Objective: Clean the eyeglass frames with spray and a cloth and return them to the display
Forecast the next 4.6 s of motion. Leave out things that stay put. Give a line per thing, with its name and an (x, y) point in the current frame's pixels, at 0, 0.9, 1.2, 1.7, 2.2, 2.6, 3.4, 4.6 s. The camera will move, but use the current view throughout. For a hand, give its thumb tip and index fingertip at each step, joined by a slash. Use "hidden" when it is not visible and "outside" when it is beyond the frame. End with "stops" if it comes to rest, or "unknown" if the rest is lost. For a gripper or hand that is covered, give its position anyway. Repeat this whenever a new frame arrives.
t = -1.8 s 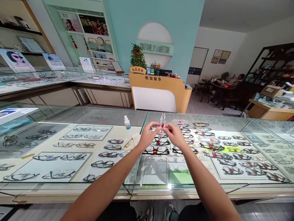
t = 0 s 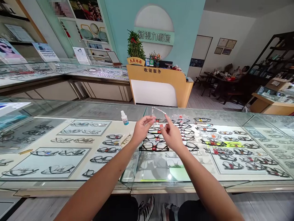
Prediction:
clear-framed eyeglasses: (155, 114) (160, 121) (161, 121) (178, 117) (178, 113) (167, 116) (159, 120) (171, 117)
small spray bottle: (124, 118) (124, 118) (124, 118) (123, 116) (130, 111) (140, 123) (148, 128) (121, 114)
left hand: (155, 120)/(154, 120) (160, 126)/(160, 126) (158, 123)/(160, 123) (129, 114)/(120, 111) (137, 112)/(135, 108) (133, 112)/(144, 128) (150, 121)/(151, 132) (127, 116)/(125, 114)
right hand: (162, 128)/(164, 116) (158, 130)/(156, 122) (160, 128)/(158, 125) (166, 124)/(163, 123) (171, 120)/(166, 119) (165, 123)/(159, 127) (160, 127)/(152, 133) (170, 120)/(163, 124)

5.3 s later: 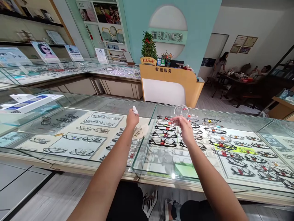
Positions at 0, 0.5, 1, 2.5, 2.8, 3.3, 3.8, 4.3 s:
clear-framed eyeglasses: (181, 114) (181, 113) (180, 113) (175, 115) (175, 115) (171, 117) (170, 118) (168, 119)
beige cleaning cloth: (142, 131) (142, 131) (144, 126) (154, 113) (157, 114) (164, 113) (171, 115) (175, 113)
left hand: (138, 115)/(135, 111) (147, 113)/(144, 115) (145, 128)/(144, 125) (154, 109)/(159, 110) (157, 109)/(159, 109) (163, 116)/(161, 114) (166, 115)/(163, 116) (166, 116)/(165, 121)
right hand: (179, 116)/(173, 120) (180, 116)/(173, 119) (179, 116)/(173, 120) (175, 118)/(169, 123) (176, 118)/(169, 123) (171, 121)/(165, 127) (169, 122)/(164, 128) (168, 123)/(162, 130)

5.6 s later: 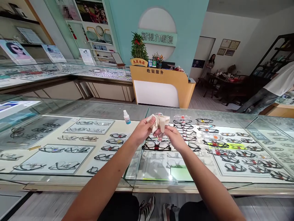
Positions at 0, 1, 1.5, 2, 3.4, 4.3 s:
clear-framed eyeglasses: (159, 125) (159, 125) (168, 117) (169, 116) (168, 117) (166, 118)
beige cleaning cloth: (159, 122) (159, 124) (158, 125) (163, 129) (164, 132) (161, 130)
left hand: (156, 118)/(158, 125) (156, 117)/(158, 125) (158, 120)/(158, 124) (163, 124)/(164, 128) (165, 126)/(167, 128) (166, 125)/(167, 124)
right hand: (161, 128)/(156, 135) (158, 129)/(155, 138) (172, 121)/(164, 124) (172, 120)/(164, 120) (169, 121)/(163, 121) (167, 123)/(160, 122)

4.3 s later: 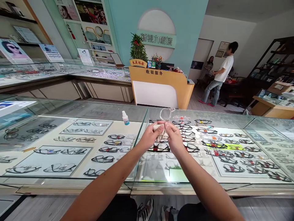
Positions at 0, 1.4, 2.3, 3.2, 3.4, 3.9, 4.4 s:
clear-framed eyeglasses: (165, 118) (168, 118) (172, 115) (162, 121) (162, 120) stops
beige cleaning cloth: (160, 131) (163, 132) hidden (132, 135) stops
left hand: (165, 125)/(166, 125) (163, 124)/(164, 128) (143, 128)/(137, 123) (162, 130)/(159, 116) (160, 126)/(152, 114) (158, 123)/(147, 112) (157, 122)/(148, 111)
right hand: (166, 124)/(159, 122) (169, 122)/(163, 122) (174, 120)/(170, 122) (167, 127)/(165, 131) (175, 121)/(174, 118) (176, 118)/(172, 116) (175, 118)/(170, 115)

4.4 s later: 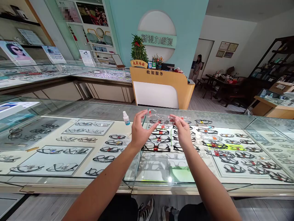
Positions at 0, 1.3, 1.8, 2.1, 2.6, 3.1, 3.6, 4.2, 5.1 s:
clear-framed eyeglasses: (161, 118) (160, 123) (162, 118) (160, 118) (160, 111) (162, 115) (162, 118) stops
left hand: (158, 123)/(148, 111) (161, 129)/(158, 114) (157, 125)/(157, 122) (164, 127)/(163, 126) (157, 114)/(157, 115) (161, 115)/(161, 115) (162, 116)/(162, 115) (138, 143)/(138, 143) (126, 156)/(127, 155)
right hand: (175, 118)/(170, 116) (164, 126)/(163, 129) (167, 122)/(165, 124) (164, 126)/(161, 124) (180, 118)/(178, 120) (181, 117)/(179, 126) (169, 122)/(174, 132) (175, 120)/(179, 132) (188, 162)/(198, 176)

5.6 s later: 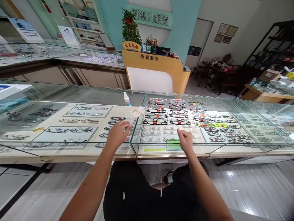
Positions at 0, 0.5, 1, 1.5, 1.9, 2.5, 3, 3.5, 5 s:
display counter drawer: (170, 156) (172, 156) (171, 159) (176, 159) (171, 159) (177, 162) (175, 162) (176, 166) (176, 166)
black eyeglasses with yellow tag: (196, 104) (196, 104) (196, 104) (196, 104) (196, 104) (196, 104) (196, 104) (196, 104) (197, 121)
left hand: (131, 125)/(131, 129) (143, 159)/(143, 158) (147, 160)/(147, 161) (158, 150)/(159, 144) (155, 150)/(157, 140) (152, 153)/(146, 138) (152, 153)/(146, 138) (149, 155)/(140, 145) (148, 163)/(142, 148)
right hand: (178, 131)/(185, 140) (189, 153)/(189, 157) (194, 156)/(192, 158) (208, 151)/(206, 149) (203, 154)/(203, 158) (211, 147)/(210, 148) (207, 151)/(210, 146) (215, 132)/(216, 127) (214, 104)/(201, 113)

